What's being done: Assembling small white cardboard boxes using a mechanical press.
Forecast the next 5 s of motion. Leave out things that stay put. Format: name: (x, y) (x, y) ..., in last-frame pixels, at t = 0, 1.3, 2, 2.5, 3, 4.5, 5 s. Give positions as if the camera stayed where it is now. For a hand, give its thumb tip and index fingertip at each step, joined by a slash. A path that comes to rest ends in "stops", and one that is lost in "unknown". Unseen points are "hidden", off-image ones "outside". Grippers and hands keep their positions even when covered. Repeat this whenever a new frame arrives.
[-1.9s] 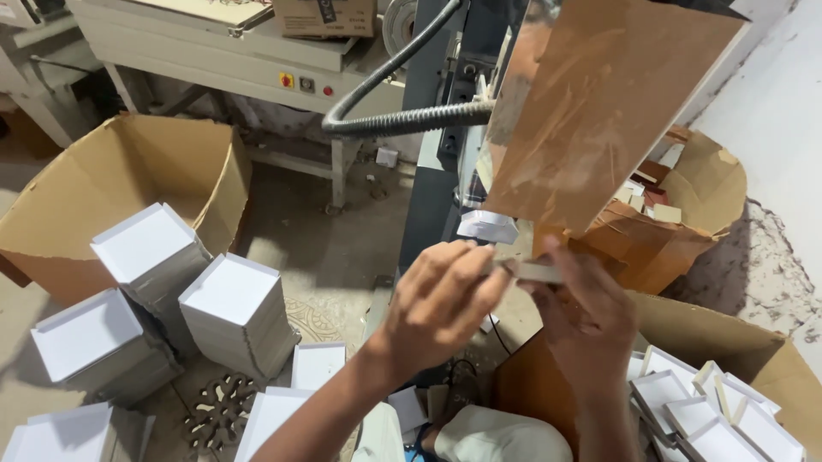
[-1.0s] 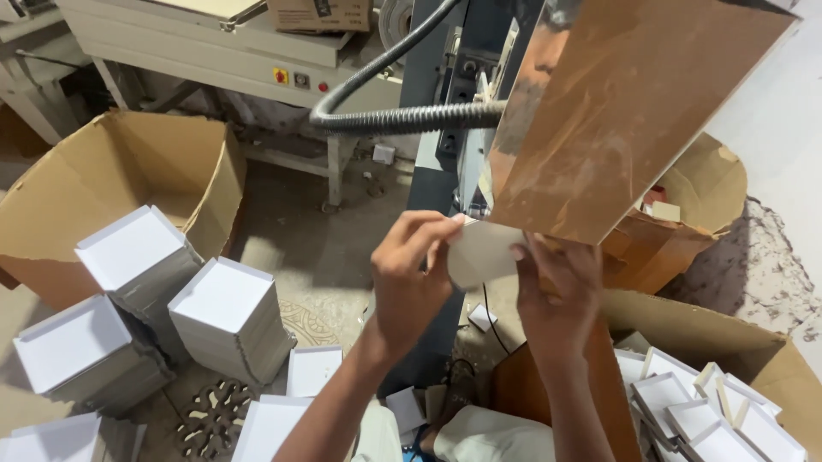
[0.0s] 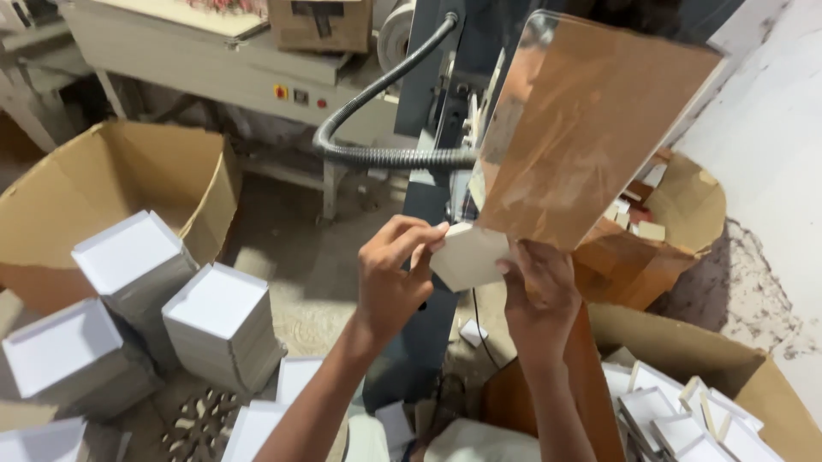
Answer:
small white cardboard box: (469, 257) (472, 302) hidden hidden hidden hidden hidden
small white cardboard box: (257, 431) (257, 431) (266, 445) (473, 274) (462, 263) (470, 270) (467, 256)
left hand: (430, 240)/(442, 221) (446, 356)/(421, 236) (300, 452)/(294, 454) (433, 264)/(439, 238) (441, 253)/(455, 235) (432, 270)/(443, 254) (430, 247)/(446, 228)
right hand: (504, 263)/(511, 242) (496, 344)/(487, 333) (566, 461)/(578, 436) (493, 285)/(517, 247) (503, 273)/(514, 242) (497, 273)/(512, 253) (512, 262)/(538, 233)

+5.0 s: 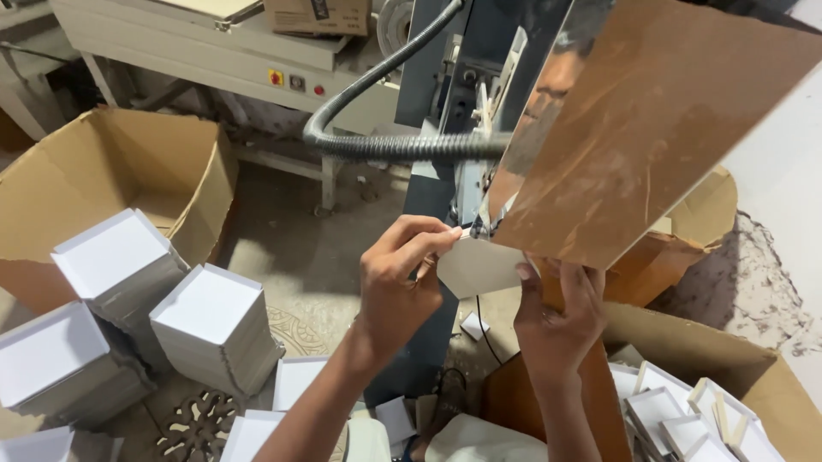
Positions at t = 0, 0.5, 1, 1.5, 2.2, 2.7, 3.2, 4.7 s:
small white cardboard box: (480, 264) (491, 274) (491, 307) (476, 325) (484, 271) (481, 251) (493, 265) (488, 333)
left hand: (437, 250)/(456, 230) (453, 263)/(472, 248) (466, 290)/(464, 266) (471, 326)/(474, 311) (468, 249)/(463, 243) (463, 234)/(464, 221) (482, 255)/(485, 246) (418, 292)/(422, 287)
right hand: (527, 266)/(557, 236) (527, 267)/(540, 245) (544, 308)/(563, 277) (523, 331)/(529, 317) (523, 273)/(537, 247) (528, 274)/(533, 265) (532, 265)/(539, 247) (536, 339)/(561, 327)

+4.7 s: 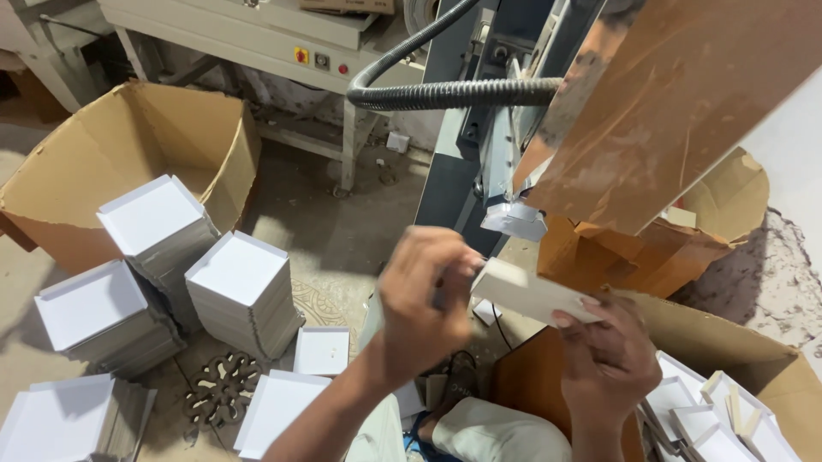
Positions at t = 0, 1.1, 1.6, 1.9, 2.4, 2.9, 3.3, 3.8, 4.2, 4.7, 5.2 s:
small white cardboard box: (529, 294) (508, 242) (497, 237) (498, 240) (546, 246) hidden hidden hidden hidden hidden hidden
small white cardboard box: (279, 413) (279, 413) (279, 413) (279, 413) (279, 413) (279, 413) (292, 416) (288, 420) (456, 361) (499, 235) (519, 238)
left hand: (454, 260)/(460, 253) (465, 218)/(480, 207) (455, 215)/(470, 204) (459, 210)/(471, 204) (492, 242)/(517, 222) (421, 370)/(425, 359) (319, 434)/(306, 420) (321, 431)/(318, 431) (421, 351)/(418, 344) (464, 212)/(480, 197) (487, 236)/(512, 219)
right hand: (562, 316)/(590, 304) (548, 254)/(560, 240) (546, 255)/(556, 243) (544, 259)/(552, 251) (562, 258)/(588, 232) (520, 365)/(523, 344) outside (484, 453)/(485, 427) (488, 369)/(492, 327) (534, 241)/(543, 230) (541, 249)/(557, 228)

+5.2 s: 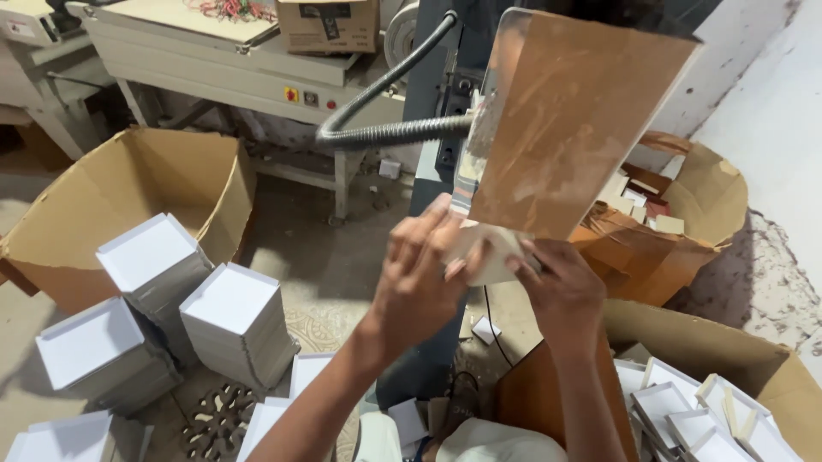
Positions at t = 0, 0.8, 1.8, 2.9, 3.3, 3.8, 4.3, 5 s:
small white cardboard box: (485, 253) (510, 250) (488, 245) (450, 445) (498, 458) (671, 443) hidden hidden
small white cardboard box: (265, 430) (265, 430) (265, 430) (265, 430) (265, 430) (265, 430) (403, 443) (472, 255)
left hand: (454, 252)/(473, 235) (465, 255)/(472, 242) (444, 238)/(460, 219) outside/(409, 351) outside/(451, 417) (384, 441)/(358, 402) (368, 445)/(366, 441) (439, 239)/(455, 220)
right hand: (513, 262)/(527, 241) (512, 267)/(522, 240) (512, 258)/(529, 232) (522, 348)/(508, 329) (563, 371)/(555, 343) (616, 441)/(614, 411) outside/(574, 433) (500, 258)/(511, 240)

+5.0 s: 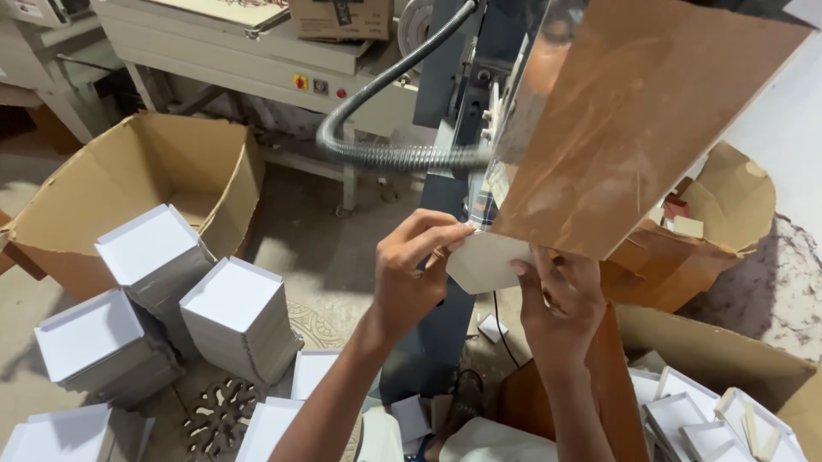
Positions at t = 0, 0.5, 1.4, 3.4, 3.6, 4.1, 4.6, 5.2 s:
small white cardboard box: (487, 261) (510, 256) (495, 256) (738, 447) stops
small white cardboard box: (271, 430) (271, 430) (271, 430) (278, 435) (284, 436) (485, 317) (483, 256) (486, 254)
left hand: (451, 242)/(470, 223) (481, 271)/(493, 266) (452, 243)/(471, 219) (333, 423)/(315, 423) (327, 427)/(319, 429) (456, 291)/(454, 268) (457, 233)/(469, 218) (452, 230)/(468, 215)
right hand: (517, 263)/(529, 244) (531, 273)/(558, 244) (526, 269)/(537, 240) unknown

